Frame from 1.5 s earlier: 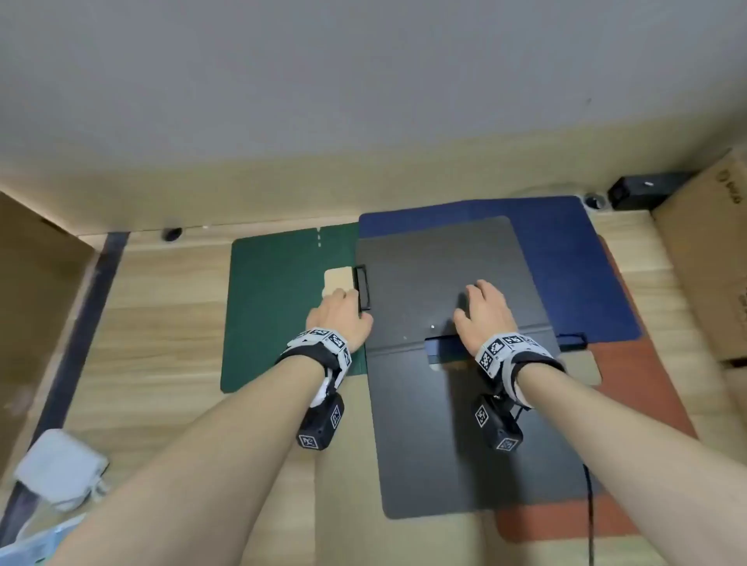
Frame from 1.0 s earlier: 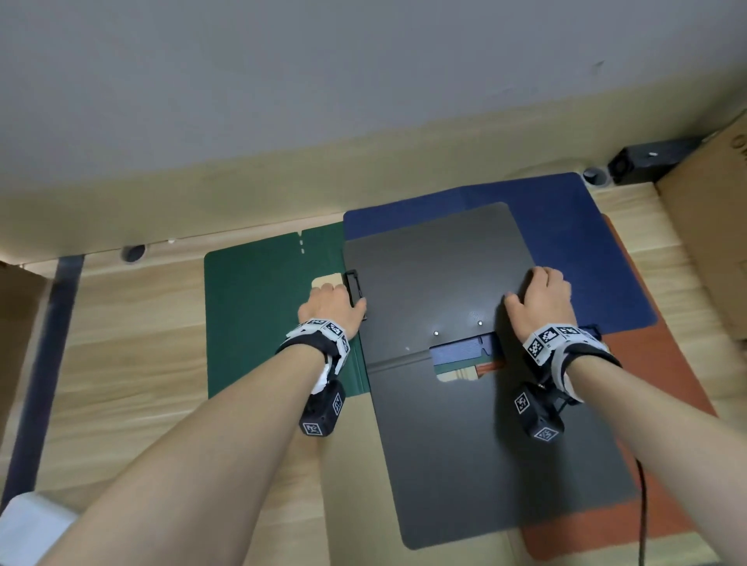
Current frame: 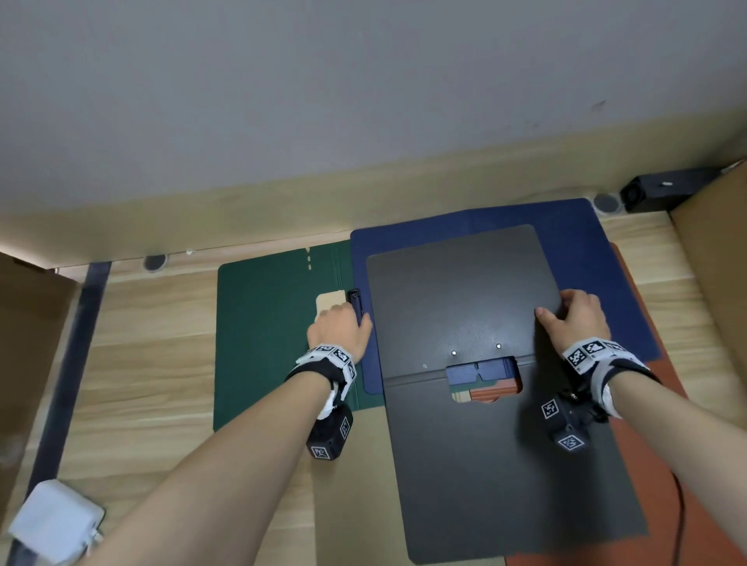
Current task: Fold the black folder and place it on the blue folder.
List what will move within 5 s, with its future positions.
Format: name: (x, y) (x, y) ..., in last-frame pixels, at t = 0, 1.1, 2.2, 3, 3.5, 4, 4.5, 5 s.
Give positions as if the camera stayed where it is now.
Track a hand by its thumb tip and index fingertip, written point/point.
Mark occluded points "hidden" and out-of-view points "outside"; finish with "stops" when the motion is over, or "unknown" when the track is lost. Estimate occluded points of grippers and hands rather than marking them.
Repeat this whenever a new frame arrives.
black folder: (484, 385) (365, 425) (355, 340) (368, 355) (368, 354) (361, 359) (429, 374) (445, 347)
left hand: (366, 315)/(349, 327) (304, 334)/(313, 293) (371, 411)/(380, 378) (287, 409)/(284, 381) (248, 395)/(233, 400) (240, 381)/(219, 381) (380, 325)/(359, 367) (377, 371)/(382, 384)
right hand: (537, 311)/(562, 300) (476, 308)/(488, 273) (471, 401)/(454, 359) (399, 377)/(399, 329) (396, 383)/(397, 321) (383, 378)/(394, 323) (478, 330)/(474, 338) (512, 357)/(523, 338)

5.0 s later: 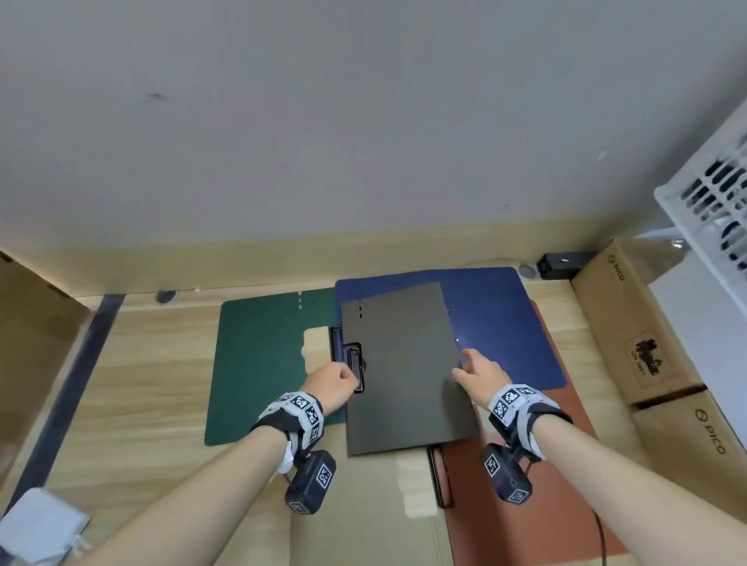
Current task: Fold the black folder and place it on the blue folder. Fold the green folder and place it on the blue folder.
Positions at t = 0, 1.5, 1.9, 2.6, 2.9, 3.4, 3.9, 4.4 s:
black folder: (406, 368) (437, 368) (450, 362) stops
green folder: (274, 362) (274, 362) (280, 352) (270, 356) (266, 353) (257, 363) (218, 360) (182, 365)
left hand: (353, 380)/(357, 391) (348, 361)/(352, 363) (344, 346)/(325, 357) (321, 345)/(305, 355) (283, 358)/(279, 367) (211, 402)/(186, 407) (139, 386)/(127, 383) (96, 362)/(87, 359)
right hand: (455, 373)/(464, 362) (455, 354)/(469, 328) (374, 366)/(368, 336) (381, 365)/(373, 338) (377, 368)/(373, 339) (309, 416)/(312, 378) (286, 414)/(292, 377) (247, 407)/(259, 381)

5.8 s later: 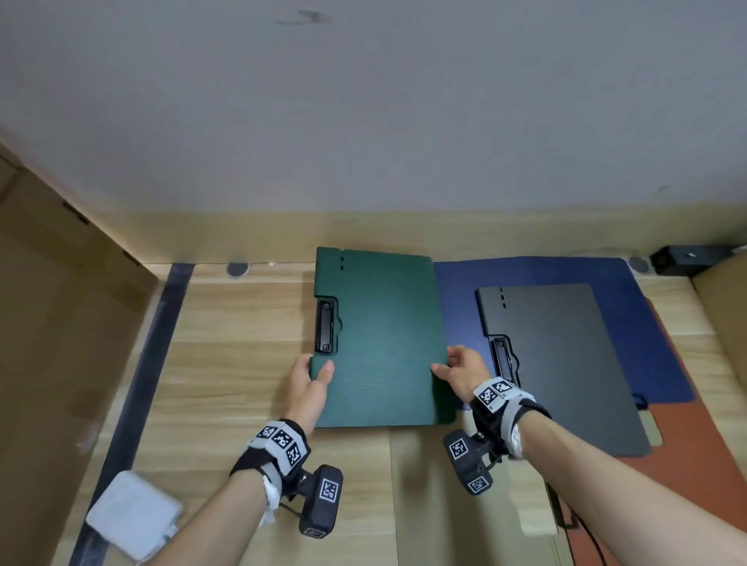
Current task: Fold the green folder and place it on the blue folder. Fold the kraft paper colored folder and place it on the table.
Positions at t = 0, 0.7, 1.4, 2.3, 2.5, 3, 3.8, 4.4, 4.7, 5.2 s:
black folder: (558, 362) hidden hidden (516, 436) (460, 427) hidden hidden hidden hidden hidden
green folder: (379, 338) (568, 371) (577, 375) (522, 350) (467, 346) (338, 341) (316, 339) (328, 337) stops
left hand: (329, 365)/(318, 356) (515, 413)/(498, 395) (522, 425)/(497, 392) (469, 413)/(452, 385) (412, 407)/(395, 380) (280, 403)/(272, 377) (265, 403)/(248, 376) (345, 381)/(344, 349) (438, 411)/(445, 387) (567, 476)/(546, 489)
right hand: (431, 370)/(438, 359) (623, 397)/(629, 382) (625, 396)/(632, 384) (575, 370)/(589, 361) (516, 365)/(530, 352) (381, 372)/(394, 354) (374, 377)/(375, 364) (480, 382)/(474, 366) (583, 416)/(572, 402) (626, 446)/(620, 438)

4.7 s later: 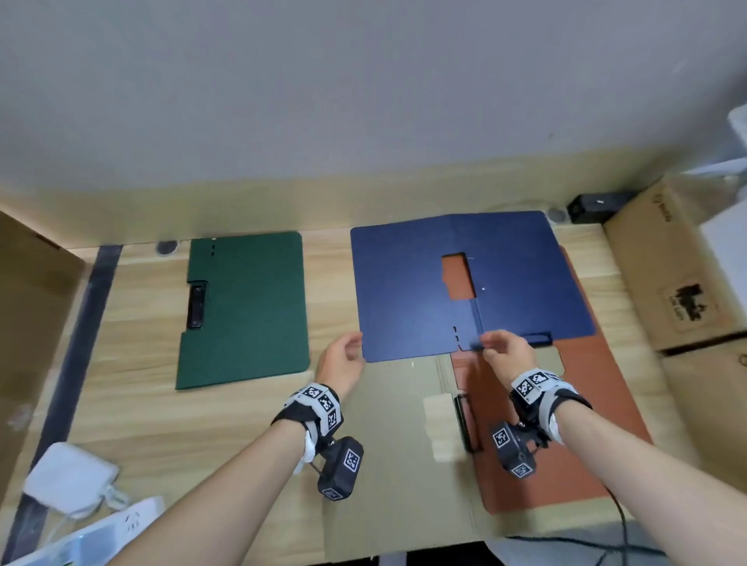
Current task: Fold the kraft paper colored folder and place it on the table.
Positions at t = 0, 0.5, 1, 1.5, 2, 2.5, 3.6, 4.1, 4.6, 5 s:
kraft paper colored folder: (409, 449) (409, 449) (405, 434) (408, 433) (404, 445) (404, 442) (360, 440) (285, 427) (330, 415) (364, 404)
left hand: (354, 361)/(363, 339) (472, 407)/(454, 421) (476, 416)/(457, 420) (465, 416)/(457, 427) (458, 424)/(448, 435) (365, 429)/(351, 420) (259, 397)/(254, 398) (182, 383)/(175, 376) (314, 325)/(319, 343) (305, 394)/(295, 392)
right hand: (489, 354)/(481, 343) (529, 378)/(526, 372) (506, 379)/(513, 374) (509, 416)/(523, 385) (512, 408)/(530, 387) (489, 391)/(496, 370) (472, 398)/(462, 360) (380, 386)/(372, 363) (382, 338)/(377, 360) (410, 372)/(422, 378)

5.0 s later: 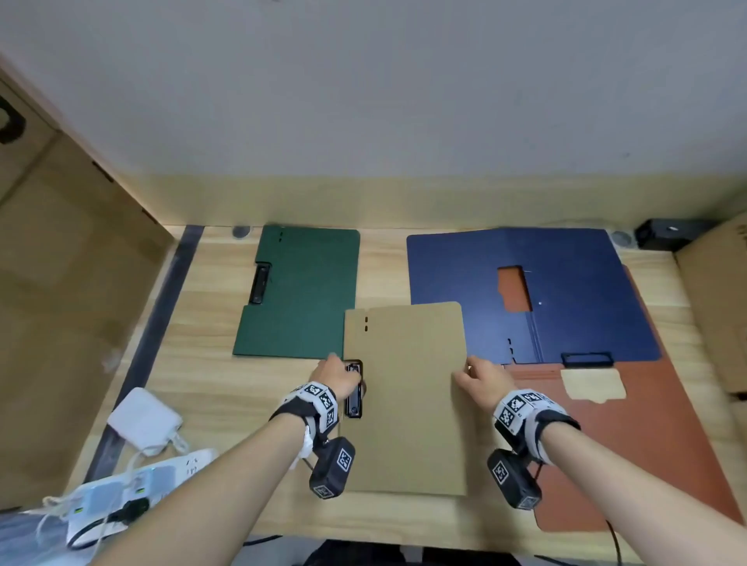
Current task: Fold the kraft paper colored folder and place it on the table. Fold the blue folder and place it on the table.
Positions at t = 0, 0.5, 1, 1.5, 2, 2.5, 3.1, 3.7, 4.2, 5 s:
kraft paper colored folder: (406, 397) (380, 392) (315, 333) (308, 285) (306, 288) (306, 315) (310, 351) (311, 343) stops
left hand: (353, 378)/(342, 375) (328, 356)/(329, 364) (261, 303)/(263, 306) (273, 276)/(273, 267) (266, 283)/(258, 266) (261, 311)/(252, 288) (267, 344)/(257, 323) (386, 320)/(386, 293) (477, 360)/(485, 320) (463, 380)/(497, 342)
right hand: (455, 373)/(466, 381) (423, 378)/(438, 378) (362, 338)/(373, 327) (353, 296)/(361, 283) (344, 299)/(356, 288) (347, 324)/(357, 309) (354, 361)/(364, 340) (512, 367)/(512, 362) (600, 370)/(588, 354) (606, 396)/(583, 381)

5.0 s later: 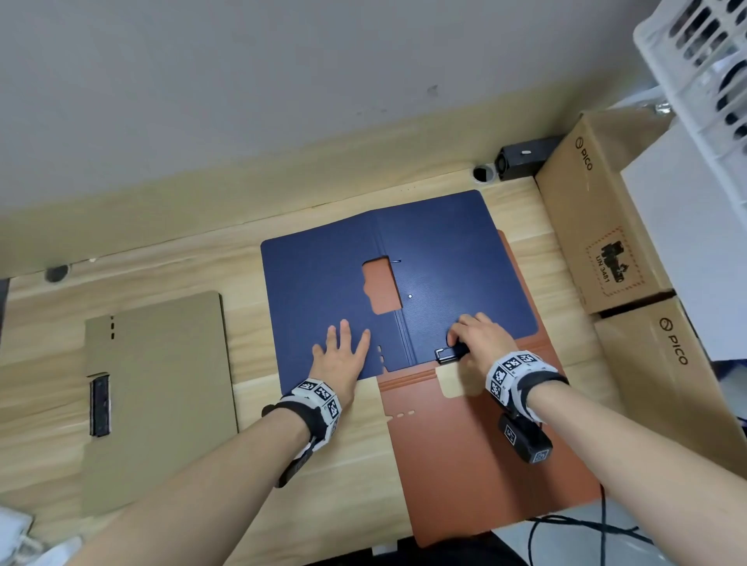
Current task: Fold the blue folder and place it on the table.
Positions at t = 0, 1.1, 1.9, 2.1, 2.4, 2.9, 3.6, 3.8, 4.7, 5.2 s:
blue folder: (394, 286) (399, 294) (375, 292) (371, 296) (352, 285) (322, 248) (213, 156) (221, 184) (348, 365) (325, 357)
left hand: (333, 379)/(363, 327) (409, 386)/(392, 332) (391, 377)/(378, 317) (380, 378)/(370, 312) (326, 357)/(346, 304) (301, 202)/(293, 211) outside (3, 240)/(37, 227) (180, 374)/(197, 376) (161, 367)/(174, 371)
right hand: (473, 355)/(452, 344) (466, 367)/(449, 356) (459, 372)/(461, 324) (448, 363)/(436, 312) (432, 334)/(418, 313) (362, 193)/(376, 187) (315, 103)/(340, 78) (308, 92)/(306, 117) (289, 264)/(311, 272) (268, 264)/(301, 265)

